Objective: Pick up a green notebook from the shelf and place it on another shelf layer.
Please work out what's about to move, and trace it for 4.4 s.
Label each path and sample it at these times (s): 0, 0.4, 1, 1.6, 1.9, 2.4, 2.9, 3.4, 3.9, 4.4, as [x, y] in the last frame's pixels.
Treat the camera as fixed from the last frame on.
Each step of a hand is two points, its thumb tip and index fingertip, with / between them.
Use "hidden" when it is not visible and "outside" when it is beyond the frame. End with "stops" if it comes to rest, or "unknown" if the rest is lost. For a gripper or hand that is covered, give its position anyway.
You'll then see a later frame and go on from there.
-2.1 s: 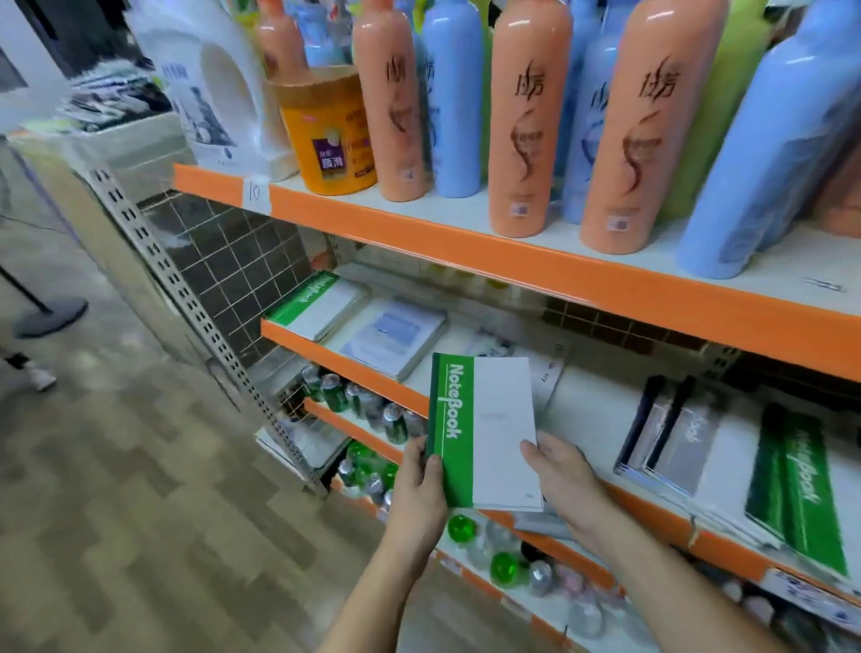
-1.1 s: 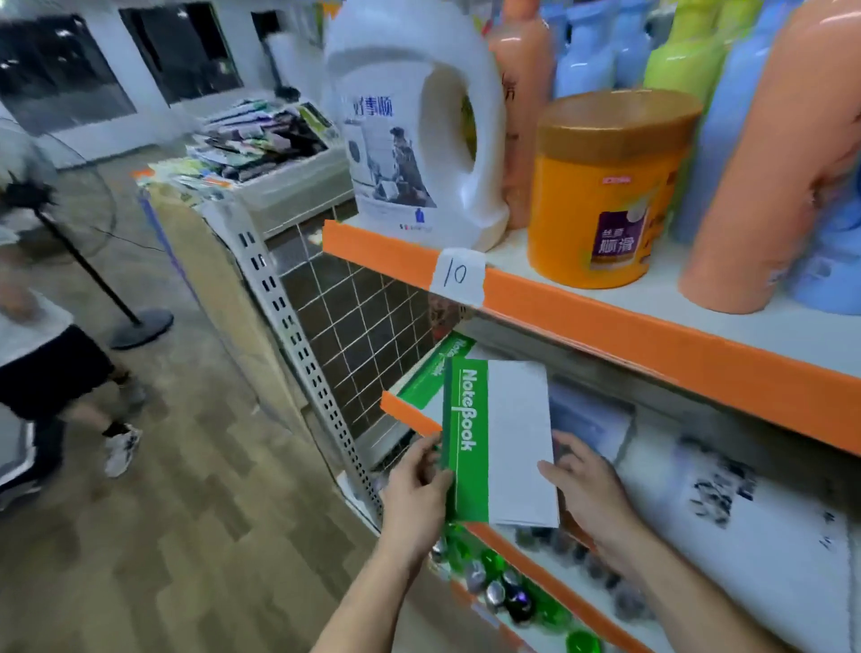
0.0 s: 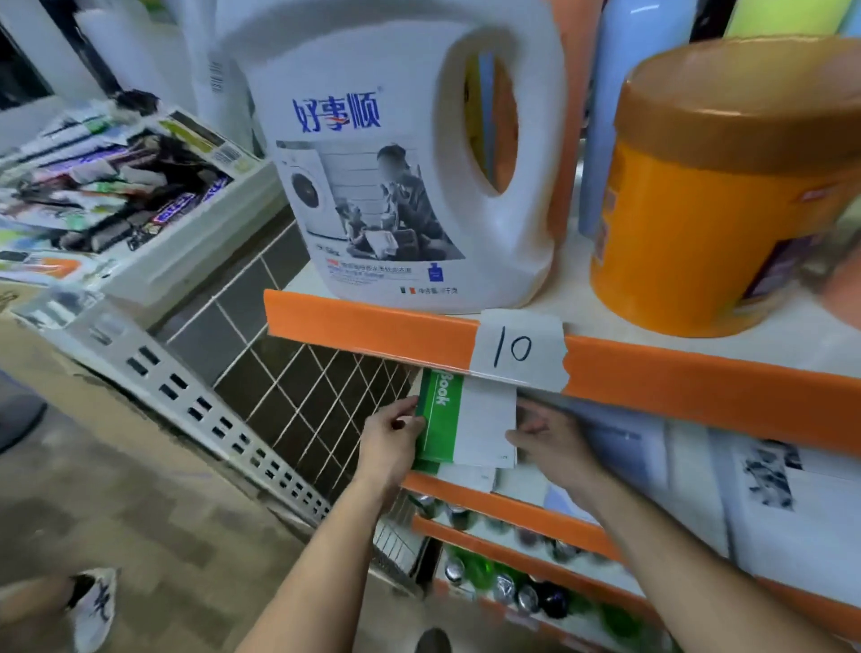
green and white notebook: [468, 412] [458, 422] [455, 424] [457, 424] [458, 421] [458, 421] [457, 421] stops
left hand: [421, 419]/[419, 398] [411, 422]/[417, 407] [408, 430]/[413, 409] [418, 473]/[416, 424] [419, 469]/[419, 429] [416, 470]/[423, 431] [414, 472]/[419, 425] [420, 454]/[422, 398] [509, 503]/[501, 428] [627, 564]/[625, 483]
right hand: [508, 437]/[503, 399] [497, 456]/[482, 423] [485, 453]/[475, 424] [468, 493]/[489, 452] [470, 487]/[485, 456] [467, 485]/[488, 447] [462, 487]/[484, 451] [479, 461]/[517, 408] [589, 510]/[621, 432] [724, 618]/[771, 530]

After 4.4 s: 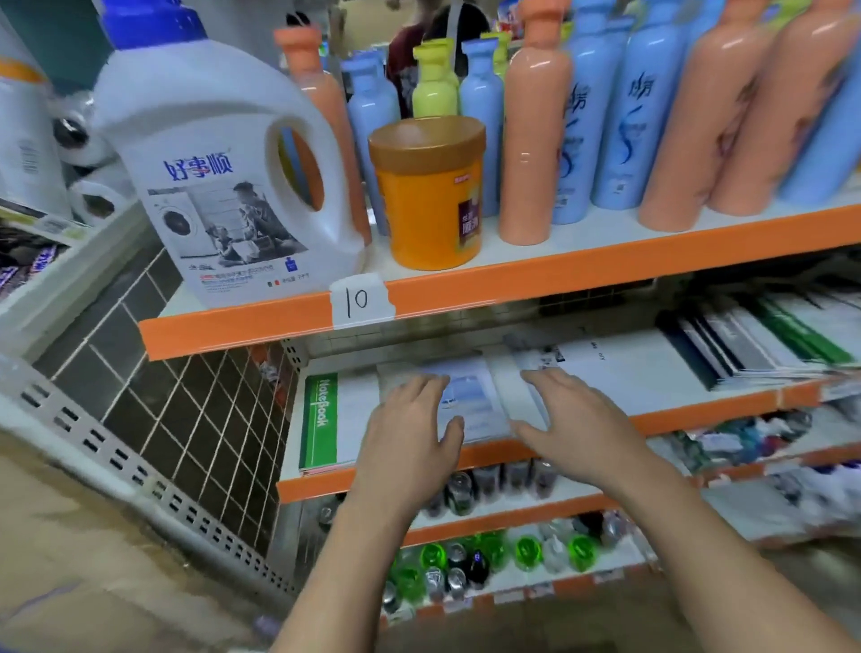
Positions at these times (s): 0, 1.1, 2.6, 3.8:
green and white notebook: [815, 327] [815, 327] [815, 327] [855, 318]
left hand: [459, 411]/[446, 370] outside [848, 348]/[796, 323] [858, 321]/[826, 316]
right hand: [511, 413]/[520, 362] outside outside/[842, 321] outside

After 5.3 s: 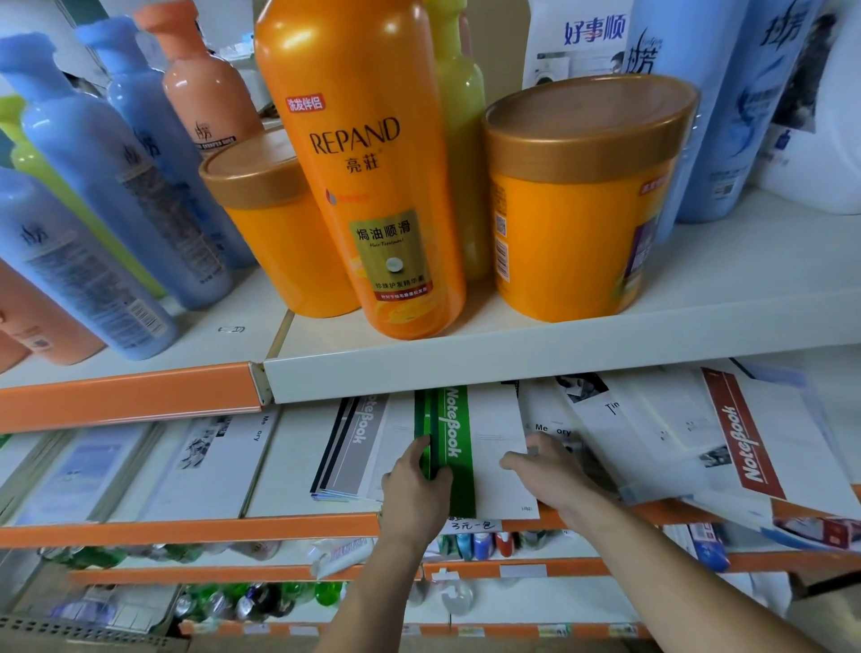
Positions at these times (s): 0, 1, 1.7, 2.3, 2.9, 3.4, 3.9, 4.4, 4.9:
green and white notebook: [483, 451] [401, 462] [106, 544] [11, 531] outside outside outside outside outside
left hand: [444, 469]/[431, 437] [356, 492]/[348, 457] [23, 598]/[29, 565] outside outside outside outside outside outside
right hand: [502, 461]/[509, 457] [434, 470]/[438, 446] [157, 542]/[154, 519] [62, 509]/[43, 504] [13, 484]/outside outside outside outside outside

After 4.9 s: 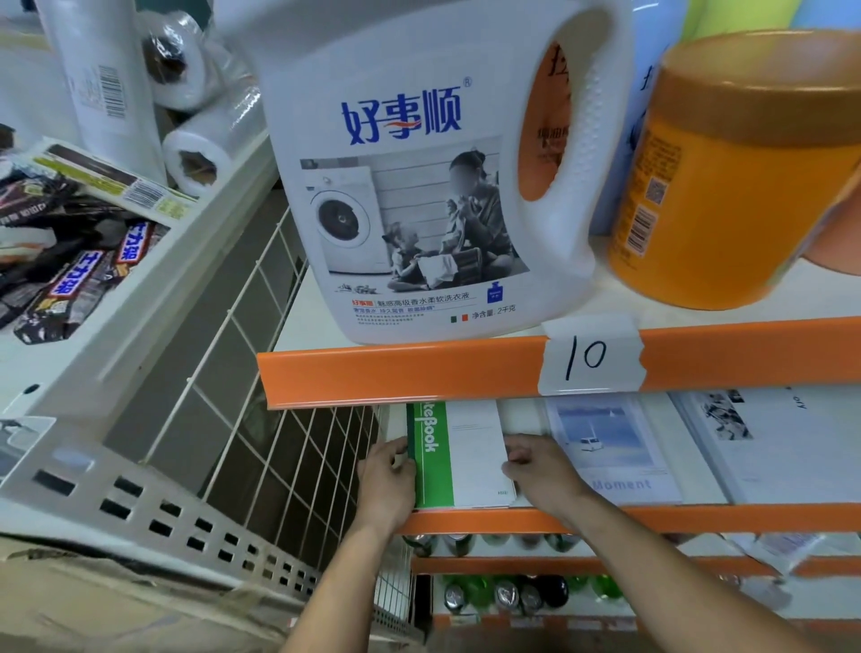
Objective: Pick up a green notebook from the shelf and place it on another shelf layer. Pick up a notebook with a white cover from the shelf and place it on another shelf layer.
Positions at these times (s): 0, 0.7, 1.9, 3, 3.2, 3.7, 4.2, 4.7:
green and white notebook: [460, 447] [500, 429] stops
left hand: [408, 455]/[410, 436] [509, 425]/[490, 373] outside outside outside outside outside outside
right hand: [511, 468]/[483, 448] [578, 431]/[572, 386] outside outside outside outside outside outside

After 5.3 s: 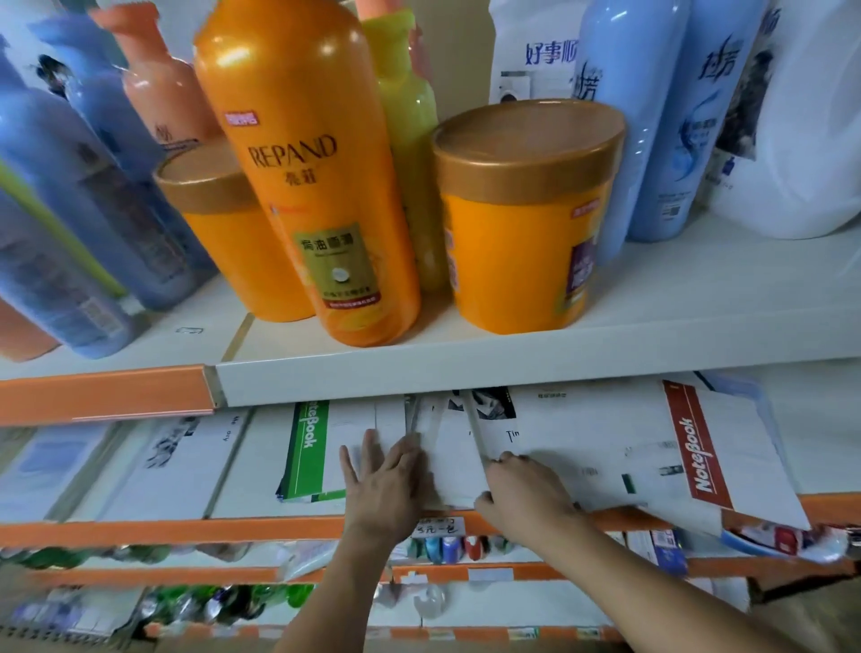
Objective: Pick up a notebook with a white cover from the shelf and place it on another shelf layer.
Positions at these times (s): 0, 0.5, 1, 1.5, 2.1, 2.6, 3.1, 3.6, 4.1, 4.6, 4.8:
white Time Memory notebook: [531, 434] [503, 442] [501, 446] [483, 453] [486, 477] [494, 512] [444, 510] [222, 567] [21, 607] outside outside
left hand: [422, 470]/[419, 440] [433, 464]/[430, 456] [451, 468]/[417, 446] [431, 479]/[427, 449] [429, 530]/[419, 477] [420, 526]/[423, 512] [360, 567]/[354, 529] outside/[72, 637] outside outside outside
right hand: [490, 489]/[500, 492] [437, 507]/[444, 491] [513, 499]/[528, 458] [504, 493]/[526, 445] [522, 494]/[531, 495] [530, 536]/[523, 515] [497, 538]/[485, 526] [241, 591]/[224, 574] [18, 621]/outside outside outside

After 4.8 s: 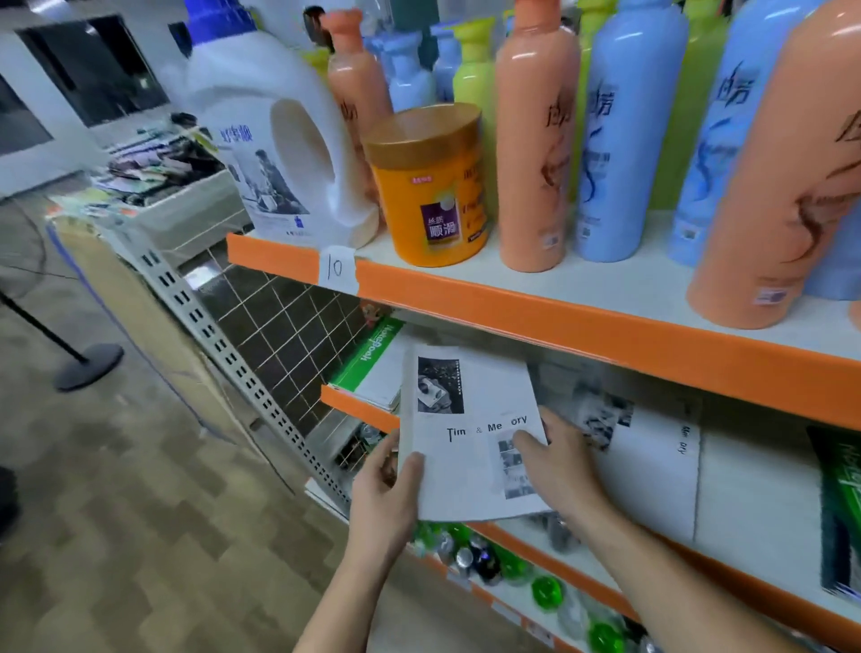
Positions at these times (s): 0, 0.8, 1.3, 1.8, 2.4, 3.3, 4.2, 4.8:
white Time Memory notebook: [471, 431] [513, 406] [642, 447] [644, 459] stops
left hand: [418, 456]/[413, 429] [460, 399]/[465, 382] [575, 444]/[577, 421] [576, 464]/[586, 447] [571, 472]/[564, 457] [587, 500]/[568, 445] [580, 494]/[563, 444] [579, 495]/[561, 447]
right hand: [522, 434]/[506, 425] [549, 417]/[549, 407] [703, 464]/[684, 440] [695, 483]/[678, 460] [686, 482]/[688, 466] [686, 494]/[689, 473] [682, 490]/[697, 465] [685, 499]/[697, 474]

